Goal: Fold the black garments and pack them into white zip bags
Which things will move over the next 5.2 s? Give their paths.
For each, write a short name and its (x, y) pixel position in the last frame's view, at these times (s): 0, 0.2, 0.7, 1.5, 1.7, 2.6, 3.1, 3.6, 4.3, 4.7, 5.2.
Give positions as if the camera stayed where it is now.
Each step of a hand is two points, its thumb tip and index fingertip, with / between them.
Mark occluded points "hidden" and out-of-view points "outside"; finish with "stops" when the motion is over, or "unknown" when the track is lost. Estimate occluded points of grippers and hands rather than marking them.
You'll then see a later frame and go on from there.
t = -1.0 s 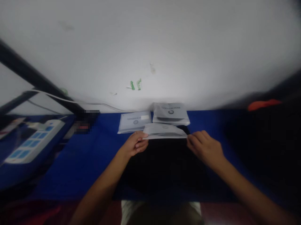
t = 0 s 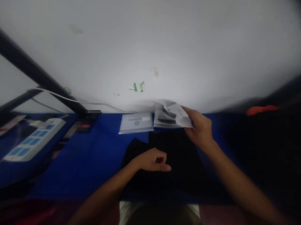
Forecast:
white zip bag with logo: (175, 114) (168, 110) (168, 113) (171, 112) stops
black garment: (166, 161) (166, 161) (166, 161) (164, 170) (164, 170) (166, 156) (165, 155) (159, 158) (167, 153) (186, 155) (185, 155)
left hand: (170, 170)/(161, 167) (171, 170)/(161, 167) (171, 171)/(162, 167) (133, 204)/(134, 203) (134, 200)/(133, 201) (151, 140)/(153, 137) (146, 154)/(150, 153) (128, 154)/(123, 149) (167, 169)/(170, 165) (169, 156)/(163, 143) (171, 151)/(166, 136)
right hand: (185, 122)/(177, 108) (174, 114)/(168, 105) (162, 123)/(165, 111) (204, 204)/(197, 198) (215, 201)/(200, 194) (187, 139)/(184, 135) (201, 157)/(195, 155) (192, 161)/(189, 160) (173, 150)/(171, 147) (200, 149)/(199, 146) (197, 150)/(197, 140)

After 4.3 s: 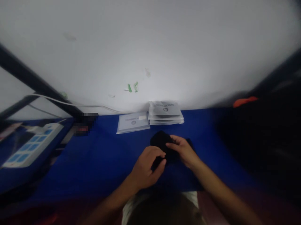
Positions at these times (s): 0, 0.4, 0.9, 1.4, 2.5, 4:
black garment: (162, 146) (182, 149) (180, 148) (170, 149) (161, 147) (166, 147)
white zip bag with logo: (134, 122) (134, 122) (134, 122) (134, 122) (131, 129) (138, 147)
left hand: (163, 160)/(165, 156) (165, 150)/(160, 139) (168, 146)/(162, 133) (163, 148)/(165, 130) (136, 133)/(138, 130) (149, 145)/(147, 148)
right hand: (167, 143)/(166, 141) (194, 142)/(194, 139) (191, 143)/(191, 134) (171, 155)/(163, 138) (164, 150)/(160, 141) (167, 145)/(161, 138)

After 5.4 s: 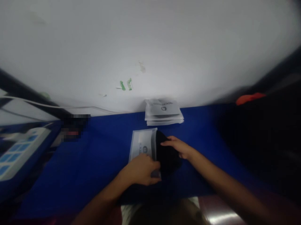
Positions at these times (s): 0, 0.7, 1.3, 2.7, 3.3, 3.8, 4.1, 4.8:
black garment: (166, 153) (164, 152) (162, 147) (159, 142) (157, 141) (159, 144) (159, 145) (169, 147)
white zip bag with logo: (144, 153) (143, 149) (144, 150) (142, 148) (144, 149) (143, 149) (141, 154) (148, 145)
left hand: (158, 180)/(156, 172) (156, 174)/(153, 170) (162, 173)/(157, 168) (161, 169)/(157, 167) (161, 168)/(158, 166) (161, 169)/(161, 165) (129, 130)/(126, 136) (143, 135)/(145, 135)
right hand: (161, 143)/(162, 142) (162, 148)/(162, 143) (160, 139)/(158, 133) (157, 146)/(157, 141) (155, 151)/(155, 139) (158, 141)/(158, 142) (159, 145)/(156, 138) (164, 140)/(161, 135)

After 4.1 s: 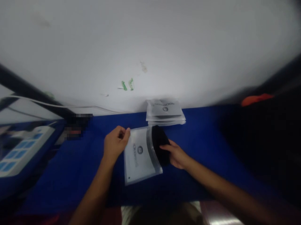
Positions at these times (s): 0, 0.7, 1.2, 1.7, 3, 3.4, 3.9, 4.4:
black garment: (160, 146) (170, 148) (173, 149) (174, 157) hidden hidden hidden hidden
white zip bag with logo: (142, 154) (149, 145) (152, 148) (153, 156) (163, 154) (156, 147) (144, 149) (156, 154)
left hand: (130, 130)/(127, 135) (144, 135)/(146, 136) (148, 139)/(153, 141) (140, 131)/(151, 137) (158, 147)/(159, 144) (151, 139)/(151, 137) (144, 136)/(144, 132) (150, 145)/(152, 141)
right hand: (160, 146)/(157, 139) (165, 141)/(162, 135) (163, 138)/(160, 139) (160, 152)/(158, 146) (167, 152)/(166, 147) (166, 155)/(160, 148) (167, 168)/(162, 150) (162, 166)/(161, 166)

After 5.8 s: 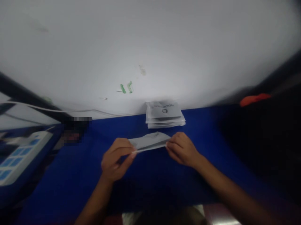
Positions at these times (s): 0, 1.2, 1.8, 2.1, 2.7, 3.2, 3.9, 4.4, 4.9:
white zip bag with logo: (151, 141) (165, 107) (163, 111) (163, 111) (164, 109) stops
left hand: (133, 152)/(135, 152) (155, 159)/(158, 158) (159, 157)/(162, 157) (160, 156)/(161, 156) (156, 148)/(156, 147) (158, 151)/(157, 154) stops
right hand: (169, 148)/(166, 147) (172, 114)/(163, 104) (157, 128)/(154, 114) (157, 127)/(154, 112) (165, 151)/(170, 155) (166, 148)/(174, 153) stops

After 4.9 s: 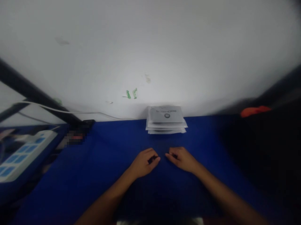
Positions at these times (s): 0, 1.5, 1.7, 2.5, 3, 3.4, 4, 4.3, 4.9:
white zip bag with logo: (166, 115) (166, 115) (166, 115) (166, 115) (167, 116) (169, 116) (180, 149) (173, 177) (169, 180)
left hand: (159, 158)/(158, 161) (159, 158)/(158, 161) (159, 159)/(158, 161) (159, 158)/(158, 161) (160, 160)/(159, 162) (159, 160)/(158, 162) (149, 144)/(150, 148) (149, 143)/(151, 146) (155, 152)/(153, 157)
right hand: (166, 154)/(173, 160) (166, 155)/(173, 159) (166, 155)/(173, 160) (166, 155)/(172, 160) (184, 128)/(185, 130) (189, 125)/(191, 127) (193, 127)/(196, 131) (167, 145)/(170, 144) (155, 145)/(158, 148)

